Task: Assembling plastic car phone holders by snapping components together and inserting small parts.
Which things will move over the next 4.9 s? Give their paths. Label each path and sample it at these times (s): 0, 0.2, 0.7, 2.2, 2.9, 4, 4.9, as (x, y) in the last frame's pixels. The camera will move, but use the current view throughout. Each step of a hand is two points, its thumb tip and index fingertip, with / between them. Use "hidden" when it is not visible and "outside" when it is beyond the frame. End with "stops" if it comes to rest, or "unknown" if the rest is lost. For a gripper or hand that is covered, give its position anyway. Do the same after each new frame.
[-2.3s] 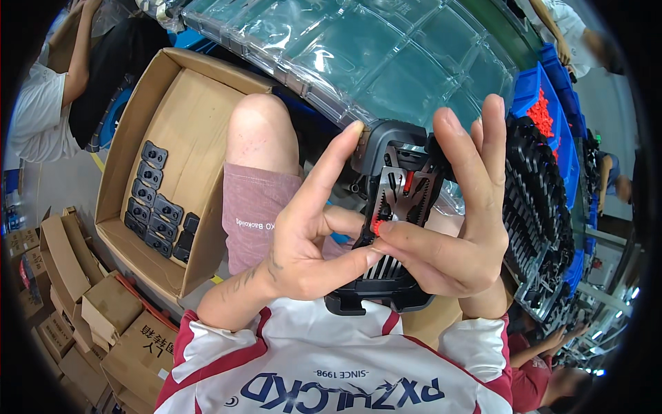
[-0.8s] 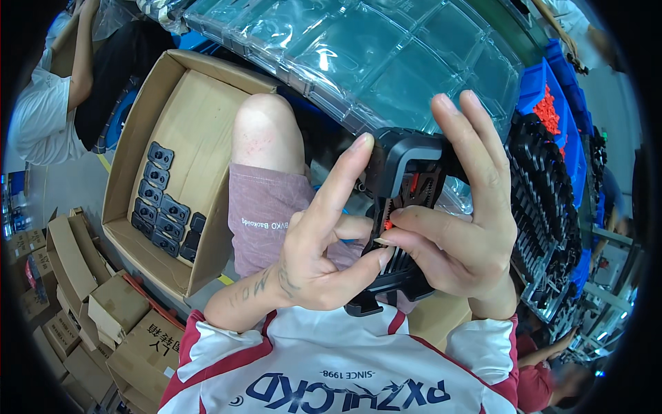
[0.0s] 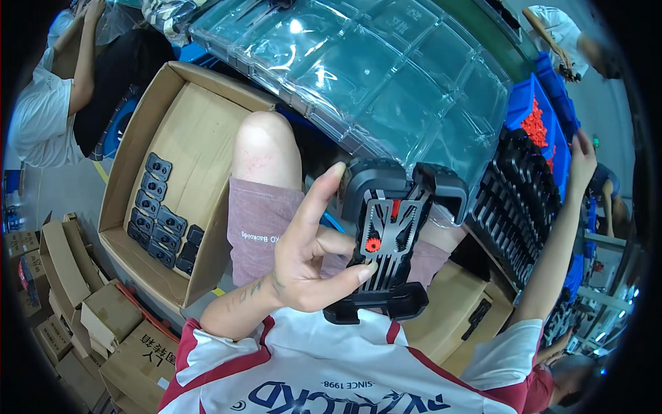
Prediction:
black phone holder body with metal plate: (387, 238) (382, 247) (368, 243) (379, 243) (379, 235) (379, 247) (352, 260)
small red gear: (372, 245) (367, 254) (354, 248) (364, 249) (364, 242) (365, 256) (337, 265)
small red gear: hidden hidden hidden (393, 248) (391, 238) (388, 251) (364, 266)
left hand: (357, 265)/(324, 159) (352, 276)/(316, 167) (344, 274)/(299, 164) (353, 270)/(316, 156) (350, 272)/(317, 170) (350, 277)/(319, 174) (333, 285)/(276, 183)
right hand: (573, 134)/(572, 121) (556, 156)/(552, 150) (558, 143)/(556, 144) (390, 261)/(397, 241) (390, 246)/(400, 240) (389, 250)/(413, 256) (563, 179)/(560, 181)

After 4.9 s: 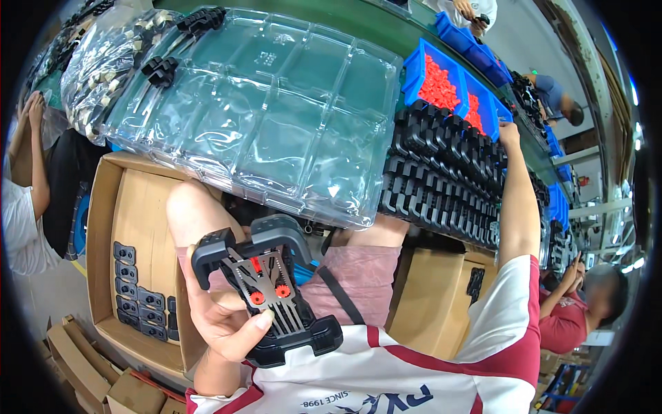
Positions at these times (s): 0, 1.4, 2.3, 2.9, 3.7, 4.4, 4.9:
black phone holder body with metal plate: (269, 290) (245, 275) (242, 270) (253, 231) (251, 230) (256, 230) (259, 232)
small red gear: (258, 298) (232, 281) (230, 274) (245, 234) stops
small red gear: (282, 292) (256, 274) (253, 266) (263, 222) (259, 221) (266, 221) (267, 224)
thin metal spring: hidden hidden hidden (273, 263) (261, 250) (266, 255) (267, 256)
thin metal spring: hidden hidden hidden (272, 232) (273, 230) (287, 233) (272, 261)
left hand: (260, 315)/(188, 246) (236, 298)/(175, 231) (240, 298)/(188, 225) (250, 261)/(186, 200) (253, 260)/(187, 209) (251, 260)/(196, 199) (254, 256)/(193, 198)
right hand: (502, 125)/(500, 128) (517, 126)/(512, 124) (540, 116)/(534, 109) (285, 256)/(280, 231) (275, 265)/(263, 252) (300, 255)/(297, 242) (274, 258)/(275, 246)

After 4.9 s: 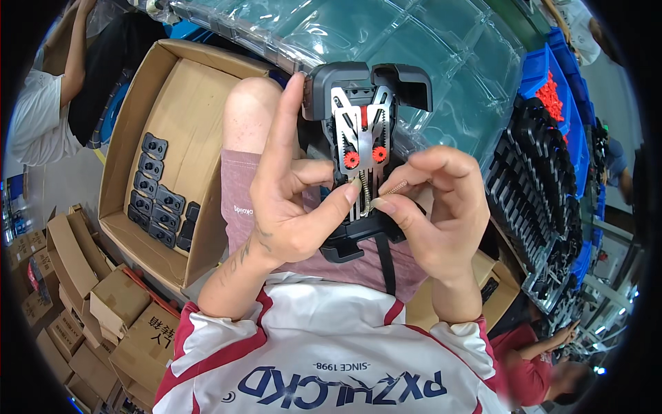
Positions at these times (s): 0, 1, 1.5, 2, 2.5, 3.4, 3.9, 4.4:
black phone holder body with metal plate: (365, 160) (380, 171) (415, 184) (401, 186) (412, 192) (367, 167) (385, 158) (363, 165)
small red gear: (352, 159) (368, 170) (409, 180) (397, 185) (412, 190) (363, 157) (372, 157) (361, 175)
small red gear: (380, 154) (395, 166) (420, 182) (404, 184) (414, 185) (376, 158) (396, 150) (382, 153)
thin metal spring: (365, 194) (378, 202) (407, 219) (391, 229) (401, 230) (396, 203) (392, 189) (384, 181)
thin metal spring: (376, 203) (388, 201) (412, 218) (394, 226) (403, 227) (403, 200) (402, 185) (392, 173)
black plastic cover plate: hidden hidden hidden hidden hidden (470, 311) (512, 251) (450, 234)
left hand: (345, 188)/(288, 88) (357, 199)/(313, 96) (410, 206)/(399, 104) (401, 219)/(395, 113) (415, 226)/(415, 116) (370, 190)/(343, 101) (377, 190)/(371, 138) (364, 204)/(356, 168)
right hand: (378, 200)/(391, 186) (432, 221)/(448, 205) (486, 286)/(485, 288) (467, 280)/(471, 291) (469, 282)/(479, 287) (478, 312)/(476, 304) (524, 287)/(519, 207) (366, 260)/(480, 174)

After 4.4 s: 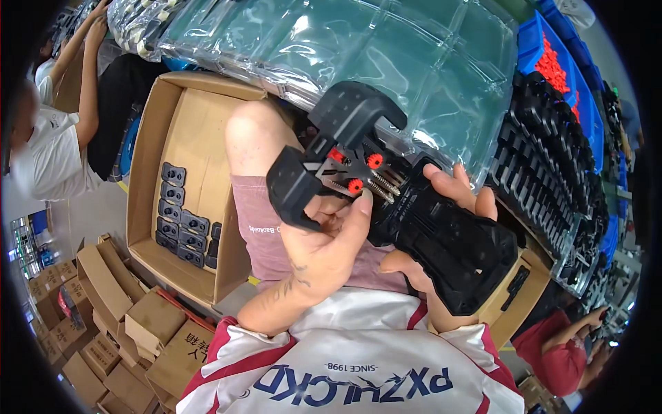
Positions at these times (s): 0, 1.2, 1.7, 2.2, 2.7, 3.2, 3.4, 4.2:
black phone holder body with metal plate: (357, 176) (376, 232) (323, 207) (326, 196) (347, 215) (345, 202) (319, 164) (177, 216)
black plastic cover plate: (447, 238) (386, 243) (323, 210) (323, 199) (348, 211) (347, 193) hidden hidden
left hand: (364, 213)/(350, 180) (363, 252)/(350, 201) (310, 216)/(309, 172) (320, 207)/(318, 168) (343, 217)/(333, 185) (360, 213)/(317, 157) (354, 198)/(264, 128) (210, 216)/(145, 168)
right hand: (370, 268)/(469, 173) (357, 228)/(373, 175) (344, 221)/(356, 215) (346, 221)/(376, 215) (329, 226)/(345, 190) (334, 218)/(349, 177) (322, 187)/(349, 107) (246, 299)/(244, 175)

